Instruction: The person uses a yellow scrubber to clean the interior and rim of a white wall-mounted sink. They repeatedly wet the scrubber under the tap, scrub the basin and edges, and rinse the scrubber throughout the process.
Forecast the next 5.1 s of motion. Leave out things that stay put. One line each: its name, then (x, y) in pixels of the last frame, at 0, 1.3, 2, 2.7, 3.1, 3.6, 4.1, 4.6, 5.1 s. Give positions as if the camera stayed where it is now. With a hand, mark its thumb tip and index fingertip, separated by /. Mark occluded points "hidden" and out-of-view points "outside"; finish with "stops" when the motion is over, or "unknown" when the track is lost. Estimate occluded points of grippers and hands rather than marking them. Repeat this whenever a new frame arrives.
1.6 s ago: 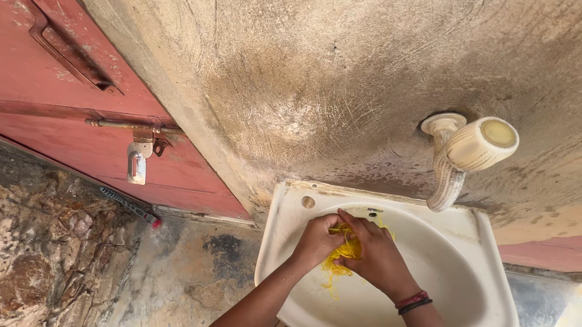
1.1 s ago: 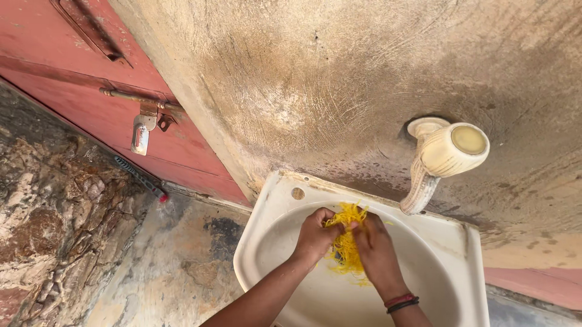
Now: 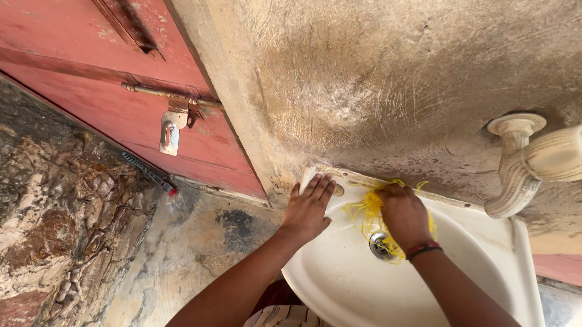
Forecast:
yellow stringy scrubber: (377, 214) (378, 211) (388, 231) (390, 244) (403, 246) (383, 246) (397, 229) (393, 219) (357, 203)
left hand: (328, 222)/(333, 182) (328, 225)/(329, 185) (368, 202)/(370, 193) (378, 215)/(386, 206) (394, 257)/(397, 217) (375, 223)/(373, 220) (397, 257)/(394, 240) (381, 248)/(385, 237) (310, 190)/(310, 173)
right hand: (384, 204)/(377, 193) (390, 208)/(375, 194) (411, 216)/(413, 215) (391, 250)/(397, 223) (391, 243)/(406, 224) (392, 225)/(404, 214) (398, 214)/(399, 202) (398, 213)/(395, 192) (348, 187)/(342, 181)

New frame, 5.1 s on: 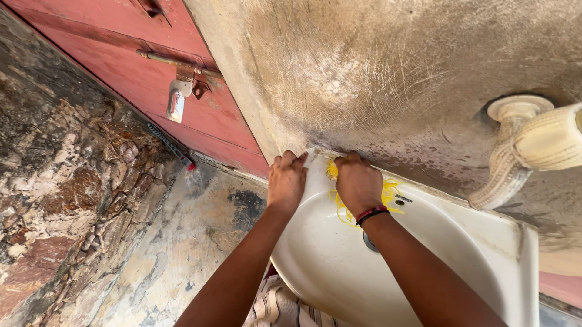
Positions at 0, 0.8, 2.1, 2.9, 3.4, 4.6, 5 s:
yellow stringy scrubber: (353, 189) (385, 204) (383, 198) (377, 196) (390, 202) (321, 185) (302, 209)
left hand: (306, 172)/(307, 155) (307, 169)/(301, 153) (307, 170)/(301, 152) (305, 168)/(299, 151) (307, 169)/(301, 152) (295, 162)/(300, 152) (297, 163)/(301, 154)
right hand: (345, 172)/(340, 166) (383, 194)/(376, 179) (374, 185)/(372, 178) (366, 181)/(366, 176) (379, 188)/(379, 183) (310, 166)/(310, 160) (297, 194)/(292, 181)

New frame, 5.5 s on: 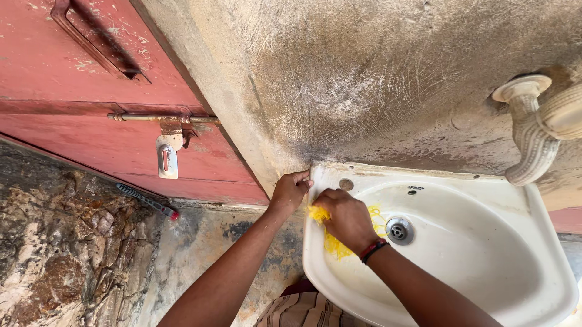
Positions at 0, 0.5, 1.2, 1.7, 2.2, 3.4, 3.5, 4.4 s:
yellow stringy scrubber: (335, 231) (335, 247) (335, 272) (330, 233) (475, 297) (455, 305) (449, 310) (568, 307)
left hand: (312, 181)/(308, 171) (311, 182)/(308, 172) (309, 180)/(307, 171) (312, 179)/(310, 170) (324, 231)/(321, 203) (399, 319)/(375, 314) (395, 311)/(375, 294) outside/(524, 300)
right hand: (328, 219)/(317, 207) (330, 241)/(315, 230) (336, 281)/(319, 268) (325, 235)/(316, 217) (455, 326)/(429, 307) (412, 313)/(401, 293) (414, 319)/(405, 297) outside/(567, 299)

